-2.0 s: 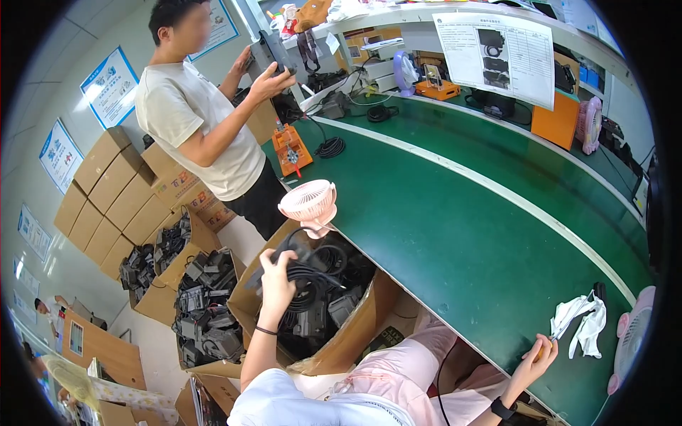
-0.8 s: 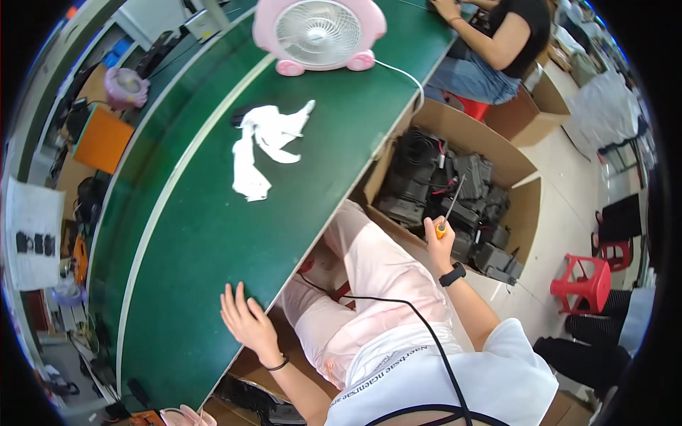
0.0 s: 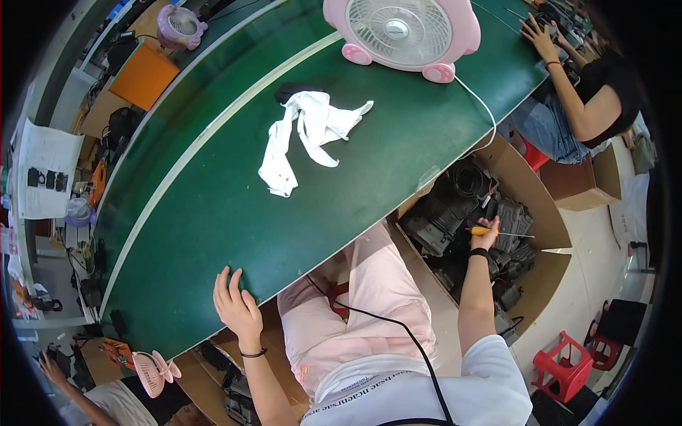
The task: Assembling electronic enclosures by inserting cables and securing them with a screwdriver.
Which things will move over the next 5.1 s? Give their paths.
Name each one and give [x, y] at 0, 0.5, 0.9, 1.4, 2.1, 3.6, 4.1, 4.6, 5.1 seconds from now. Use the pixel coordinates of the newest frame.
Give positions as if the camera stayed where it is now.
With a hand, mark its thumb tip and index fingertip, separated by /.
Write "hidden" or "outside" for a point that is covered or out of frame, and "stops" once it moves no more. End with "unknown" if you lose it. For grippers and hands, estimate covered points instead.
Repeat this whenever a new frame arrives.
yellow-handled screwdriver: [488, 232] [555, 248] [494, 231] [52, 156] [251, 240] [169, 290] [180, 291] [193, 251] [244, 248]
gray hinged enclosure with coiled black cable: [508, 224] [521, 217] [457, 207] [139, 282] [191, 307] [144, 341] [158, 325] [176, 306] [188, 285]
right hand: [498, 218]/[495, 214] [563, 219]/[556, 210] unknown

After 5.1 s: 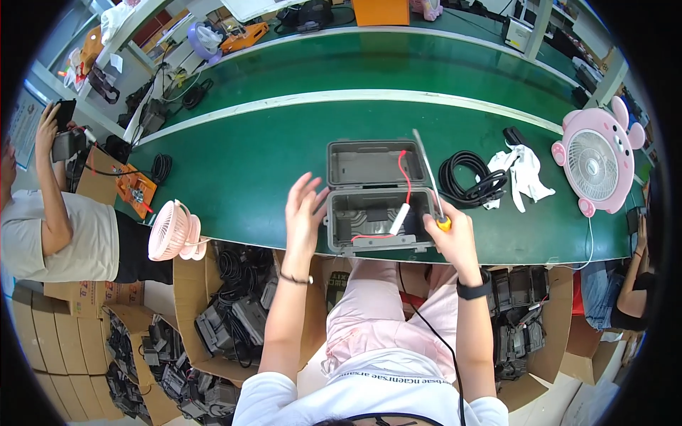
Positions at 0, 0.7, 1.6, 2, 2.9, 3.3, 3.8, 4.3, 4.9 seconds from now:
yellow-handled screwdriver: [440, 211] [443, 230] [451, 215] [456, 190] [474, 195] [470, 187] stops
gray hinged enclosure with coiled black cable: [379, 196] [377, 207] [368, 205] [381, 223] [385, 209] stops
left hand: [311, 188]/[311, 176] [363, 267]/[365, 256] [354, 263]/[347, 247] [356, 280]/[356, 268] [361, 254]/[342, 230] [364, 241]/[340, 208] [326, 237]/[310, 207] [292, 240]/[285, 226] [159, 272]/[139, 271]
right hand: [427, 218]/[430, 193] [425, 233]/[429, 209] [421, 222]/[428, 195] [433, 193]/[436, 164] [448, 192]/[449, 174] [447, 184]/[445, 167] [448, 186]/[448, 169] stops

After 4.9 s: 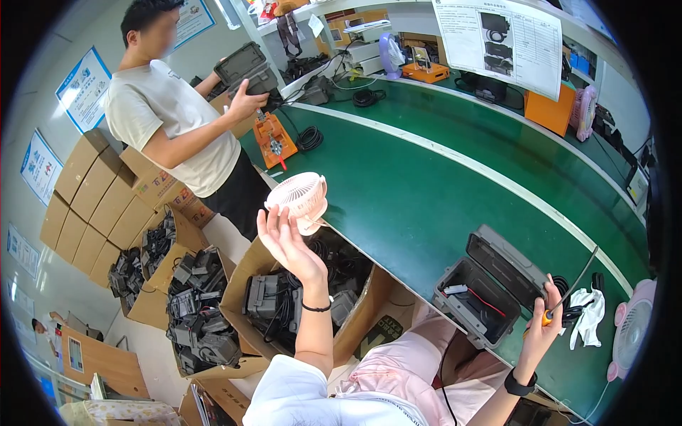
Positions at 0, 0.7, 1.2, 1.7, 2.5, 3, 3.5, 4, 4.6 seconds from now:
left hand: [284, 225]/[262, 210] [413, 280]/[420, 275] [441, 314]/[447, 309] [441, 312]/[447, 307] [438, 306]/[446, 301] [443, 324]/[454, 304] stops

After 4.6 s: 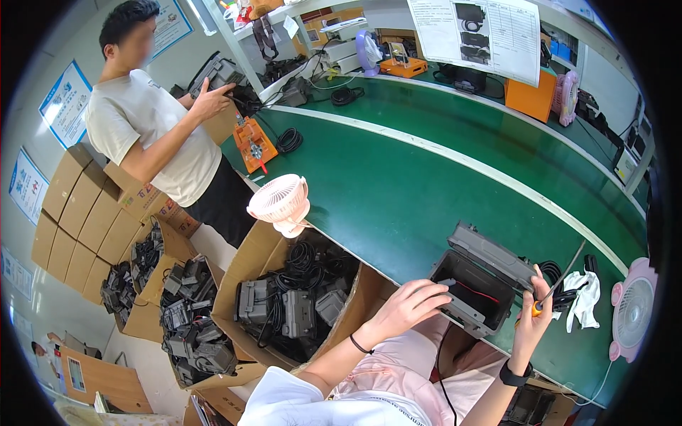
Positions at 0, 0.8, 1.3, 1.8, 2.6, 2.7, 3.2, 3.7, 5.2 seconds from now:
yellow-handled screwdriver: [543, 299] [550, 303] [548, 310] [553, 299] [545, 269] [544, 266] [523, 314] [515, 313] [532, 309]
left hand: [436, 313]/[447, 296] [436, 314]/[448, 297] [434, 317]/[447, 306] [424, 320]/[421, 304] [435, 308]/[423, 286] [437, 310]/[418, 287] [426, 306]/[415, 299] [436, 288]/[422, 269] [450, 312]/[457, 285]
right hand: [529, 288]/[533, 277] [536, 292]/[542, 279] [541, 291]/[547, 277] [541, 283]/[547, 269] [532, 257]/[536, 243] [532, 254]/[534, 241] [498, 306]/[507, 301] [492, 306]/[497, 301] [507, 300]/[521, 283]

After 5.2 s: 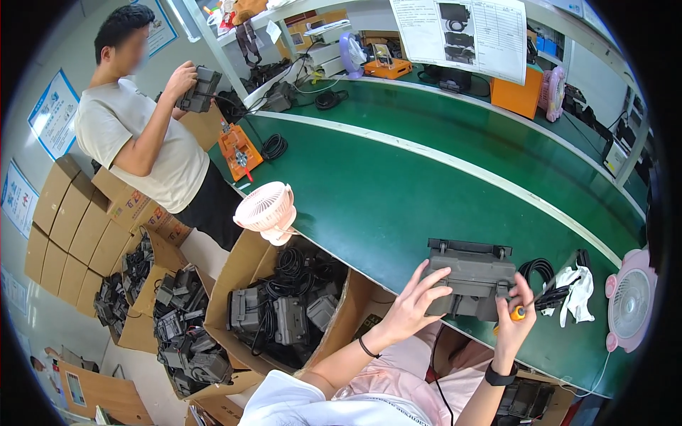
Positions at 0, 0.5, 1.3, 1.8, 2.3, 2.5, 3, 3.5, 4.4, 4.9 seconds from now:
yellow-handled screwdriver: [524, 308] [521, 273] [511, 263] [510, 313] [485, 345] [491, 352] [489, 352] [487, 338] [465, 346] [466, 343]
gray hinged enclosure with coiled black cable: [469, 280] [466, 275] [465, 261] [466, 257] [472, 260] [471, 260] [472, 265] [474, 265] [464, 270] [466, 272]
left hand: [441, 314]/[447, 288] [446, 306]/[451, 264] [447, 282]/[449, 247] [448, 276]/[450, 248] [472, 257]/[463, 212] [472, 266]/[465, 221] [474, 263]/[466, 227] [465, 243]/[458, 225] [441, 284]/[436, 245] [444, 289]/[434, 251]
right hand: [498, 299]/[511, 282] [502, 269]/[509, 262] [493, 255]/[502, 237] [496, 321]/[521, 294] [477, 361]/[493, 338] [482, 366]/[497, 345] [482, 368]/[497, 347] [483, 358]/[495, 338] [460, 359]/[467, 337] [458, 362]/[470, 341]

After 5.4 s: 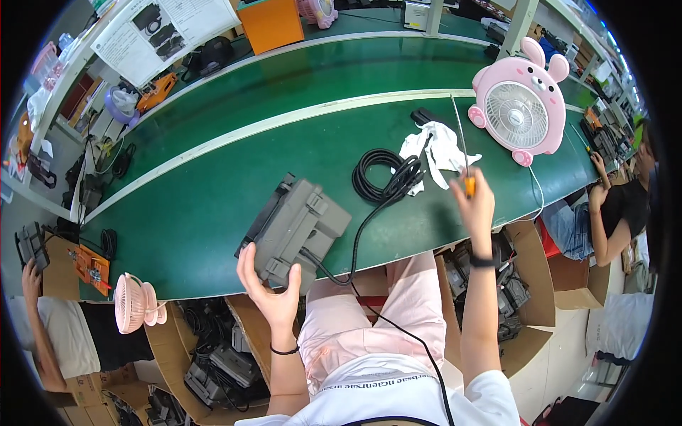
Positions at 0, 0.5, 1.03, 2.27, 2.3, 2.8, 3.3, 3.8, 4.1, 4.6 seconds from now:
yellow-handled screwdriver: [468, 174] [423, 153] [304, 239] [333, 212] [327, 218] [351, 193] [524, 131] [449, 175] [415, 187] [405, 157]
white cloth glove: [436, 150] [392, 154] [322, 214] [325, 223] [326, 221] [330, 221] [464, 146] [442, 177] stops
left hand: [295, 266]/[251, 244] [304, 263]/[250, 243] [299, 260]/[245, 237] [310, 265]/[242, 243] [310, 266]/[242, 244] [311, 264]/[248, 240] [281, 258]/[237, 218] [298, 213]/[280, 170] [298, 219]/[285, 178] [275, 252]/[236, 227]
right hand: [453, 182]/[464, 175] [388, 167]/[404, 165] [289, 235]/[299, 228] [308, 228]/[320, 219] [307, 236]/[317, 227] [331, 202]/[339, 193] [513, 127]/[520, 129] [436, 181]/[439, 180] [399, 194]/[404, 193] [383, 168]/[392, 166]

